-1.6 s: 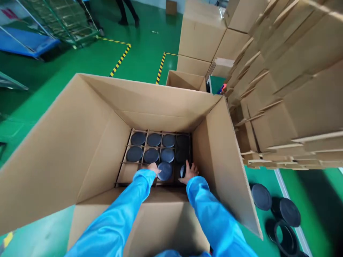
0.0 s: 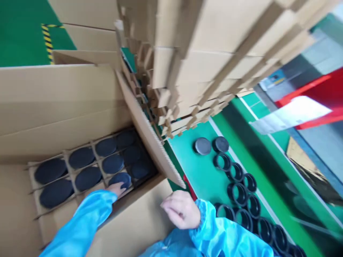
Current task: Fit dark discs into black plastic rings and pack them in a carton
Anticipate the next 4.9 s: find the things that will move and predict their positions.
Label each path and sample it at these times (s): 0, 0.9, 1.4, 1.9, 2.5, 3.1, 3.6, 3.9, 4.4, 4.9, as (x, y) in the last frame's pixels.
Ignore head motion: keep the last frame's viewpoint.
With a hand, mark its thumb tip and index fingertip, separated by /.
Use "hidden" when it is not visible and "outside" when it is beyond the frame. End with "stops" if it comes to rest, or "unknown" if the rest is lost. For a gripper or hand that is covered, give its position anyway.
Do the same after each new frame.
black round plastic cup: (203, 146) (205, 146) (217, 175) (42, 237) (65, 221) (68, 220) (66, 221) (68, 220) (66, 222) (64, 222)
black round plastic cup: (221, 145) (248, 162) (203, 179) (133, 207) (98, 205) (99, 204) (98, 203) (99, 201) (100, 204) (100, 200)
right hand: (170, 207)/(165, 207) (258, 166)/(255, 156) unknown

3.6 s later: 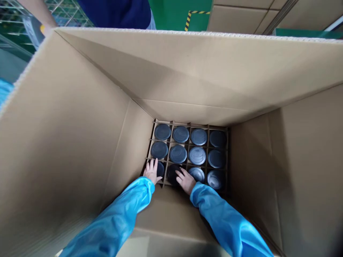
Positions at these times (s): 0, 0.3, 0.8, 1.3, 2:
left hand: (160, 177)/(157, 160) (158, 177)/(157, 162) (153, 184)/(158, 167) (161, 182)/(163, 172) (177, 173)/(181, 159)
right hand: (179, 182)/(176, 179) (181, 183)/(179, 177) (181, 186)/(177, 176) (175, 192)/(170, 181) (206, 219)/(201, 204)

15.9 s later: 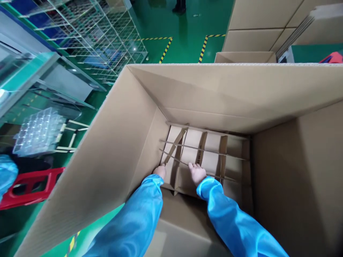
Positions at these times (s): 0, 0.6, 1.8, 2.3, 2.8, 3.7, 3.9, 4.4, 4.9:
left hand: (168, 170)/(165, 169) (181, 179)/(179, 176) (167, 167)/(164, 168) (167, 168)/(164, 170) (164, 163)/(162, 163) (166, 150)/(166, 152) (165, 149)/(165, 151) (169, 136)/(168, 135) unknown
right hand: (193, 171)/(189, 169) (190, 171)/(188, 170) (173, 166)/(173, 167) (174, 168)/(173, 167) (172, 163)/(173, 160) (183, 147)/(184, 149) (184, 148)/(183, 149) (185, 132)/(186, 127) (190, 132)/(183, 126)

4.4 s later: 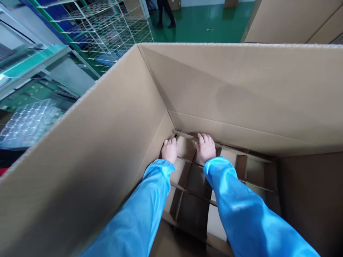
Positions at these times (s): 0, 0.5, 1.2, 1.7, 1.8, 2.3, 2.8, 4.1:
cardboard grid divider: (217, 189) (216, 189) (217, 187) (216, 188) (216, 188) (215, 187) (217, 189) (207, 185)
right hand: (196, 144)/(197, 137) (201, 144)/(193, 135) (213, 146)/(207, 138) (213, 147)/(205, 138) (212, 146)/(204, 138) (211, 147)/(203, 138) (212, 147)/(204, 138) (244, 154)/(237, 148)

